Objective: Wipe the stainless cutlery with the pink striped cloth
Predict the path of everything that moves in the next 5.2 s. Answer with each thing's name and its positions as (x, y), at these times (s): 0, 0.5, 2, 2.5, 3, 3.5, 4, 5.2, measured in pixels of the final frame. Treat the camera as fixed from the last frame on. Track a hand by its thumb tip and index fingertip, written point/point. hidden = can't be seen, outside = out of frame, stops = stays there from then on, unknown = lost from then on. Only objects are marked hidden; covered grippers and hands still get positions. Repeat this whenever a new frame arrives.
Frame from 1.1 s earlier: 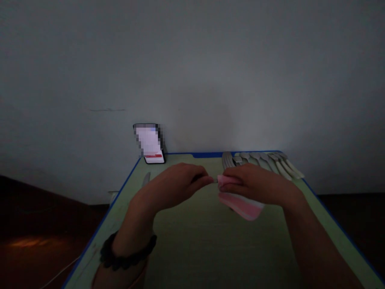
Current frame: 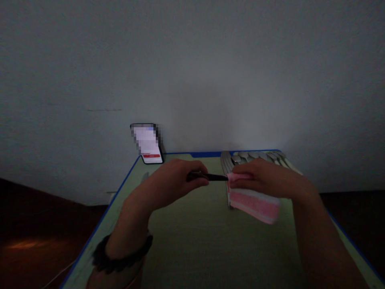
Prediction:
pink striped cloth: (253, 201) (261, 199) (257, 199) (257, 200) (257, 200) (257, 200) (256, 204) (262, 202)
stainless table knife: (215, 177) (218, 173) (216, 177) (216, 177) (216, 178) (218, 178) (217, 181) (224, 178)
left hand: (207, 181)/(206, 179) (202, 176)/(205, 170) (199, 174)/(200, 180) (200, 174)/(199, 181) (200, 173)/(200, 182) (204, 178)/(204, 182) (197, 178)/(199, 183) (213, 181)/(213, 182)
right hand: (232, 184)/(240, 189) (239, 182)/(248, 186) (236, 183)/(250, 188) (235, 183)/(249, 187) (235, 185)/(248, 188) (234, 184)/(248, 189) (232, 186)/(244, 192) (236, 179)/(252, 189)

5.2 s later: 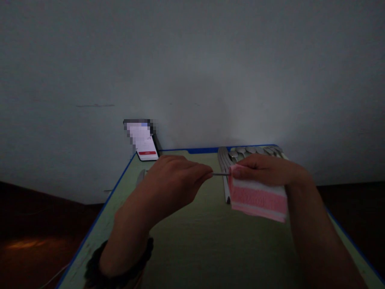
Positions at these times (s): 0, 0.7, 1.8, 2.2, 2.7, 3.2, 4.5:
pink striped cloth: (258, 196) (258, 196) (256, 194) (244, 202) (257, 197) (270, 187) (253, 191)
stainless table knife: (221, 173) (218, 170) (211, 171) (208, 176) (204, 174) (201, 174) (205, 172)
left hand: (209, 177)/(209, 177) (191, 171)/(196, 167) (183, 174)/(186, 179) (193, 178)/(194, 185) unknown
right hand: (232, 174)/(248, 184) (235, 173)/(247, 182) (233, 176)/(243, 182) (219, 182)/(230, 187) (229, 180)/(240, 186) (250, 163)/(251, 174) (250, 176)/(240, 173)

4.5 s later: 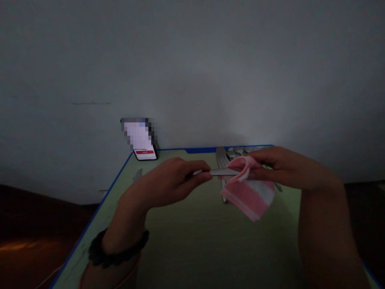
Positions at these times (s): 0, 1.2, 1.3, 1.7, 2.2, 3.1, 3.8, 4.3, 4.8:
pink striped cloth: (249, 190) (250, 188) (248, 186) (246, 190) (249, 190) (220, 200) (272, 192) (258, 192) (264, 199)
stainless table knife: (202, 172) (178, 173) (180, 173) (185, 175) (186, 178) (187, 179) (221, 158) (224, 161) (223, 168)
left hand: (212, 178)/(207, 183) (198, 181)/(193, 182) (196, 181)/(192, 182) (202, 183)/(198, 183) (200, 185)/(213, 178) (207, 183)/(205, 182) (176, 152)/(178, 148) (209, 163)/(209, 158) (192, 168)/(195, 165)
right hand: (246, 176)/(236, 173) (234, 172)/(235, 176) (237, 170)/(237, 174) (241, 172)/(232, 174) (250, 174)/(241, 181) (214, 187)/(218, 191) (252, 169)/(258, 179) (241, 173)/(243, 180) (247, 179)/(248, 185)

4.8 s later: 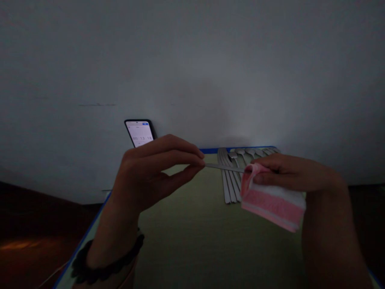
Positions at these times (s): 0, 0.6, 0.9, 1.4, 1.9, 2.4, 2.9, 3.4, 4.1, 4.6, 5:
pink striped cloth: (273, 201) (270, 205) (265, 207) (256, 210) (248, 203) (246, 201) (254, 192) (240, 195) (241, 185) (249, 184) (209, 189)
stainless table knife: (230, 169) (234, 179) (232, 181) (233, 175) (226, 171) (224, 169) (214, 163) (212, 166) (205, 159) (207, 144) (177, 131)
left hand: (199, 168)/(203, 166) (223, 183)/(223, 185) (226, 183)/(226, 184) (229, 182)/(228, 185) (221, 173)/(222, 175) (221, 175)/(224, 172) (186, 159)/(185, 158) (199, 165)/(196, 165) (178, 157)/(171, 159) (177, 133)/(179, 136) (185, 132)/(186, 131)
right hand: (254, 181)/(254, 187) (252, 187)/(254, 189) (245, 190)/(250, 191) (237, 191)/(246, 193) (232, 183)/(238, 188) (230, 181)/(238, 187) (239, 175)/(241, 183) (226, 177)/(232, 183) (231, 168)/(225, 169) (236, 160)/(235, 176) (210, 165)/(212, 174)

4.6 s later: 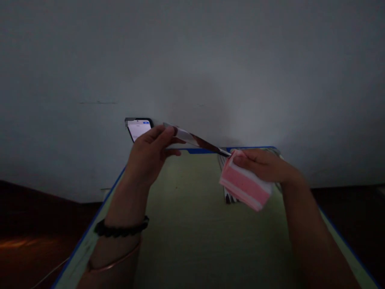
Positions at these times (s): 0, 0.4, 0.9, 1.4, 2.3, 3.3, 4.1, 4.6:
pink striped cloth: (245, 183) (207, 188) (201, 208) (210, 190) (226, 181) (237, 184) (232, 186) (237, 184)
stainless table knife: (206, 144) (177, 131) (177, 141) (184, 138) (201, 151) (211, 159) (211, 163) (211, 163)
left hand: (176, 133)/(178, 136) (185, 132)/(185, 131) (178, 133)/(180, 133) (190, 140)/(191, 139) (166, 130)/(171, 126) (186, 154)/(180, 150) (196, 162)/(202, 161) (187, 161)/(190, 157)
right hand: (233, 160)/(232, 175) (208, 165)/(210, 173) (200, 182)/(207, 195) (198, 165)/(206, 177) (215, 166)/(223, 171) (222, 169)/(230, 177) (217, 172)/(227, 178) (224, 172)/(230, 178)

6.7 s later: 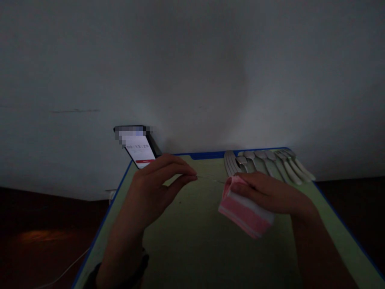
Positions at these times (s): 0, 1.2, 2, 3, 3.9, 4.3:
pink striped cloth: (245, 210) (242, 214) (257, 208) (244, 219) (237, 206) (237, 206)
stainless table knife: (220, 181) (221, 186) (206, 179) (217, 187) (202, 161) (186, 158)
left hand: (195, 178)/(197, 176) (218, 193)/(219, 191) (166, 175)/(165, 174) (205, 184)/(202, 189) (178, 150)/(178, 156) (164, 148)/(162, 151)
right hand: (230, 187)/(231, 194) (228, 199)/(230, 197) (243, 191)/(242, 196) (226, 196)/(234, 202) (227, 183)/(237, 192) (227, 184)/(236, 192)

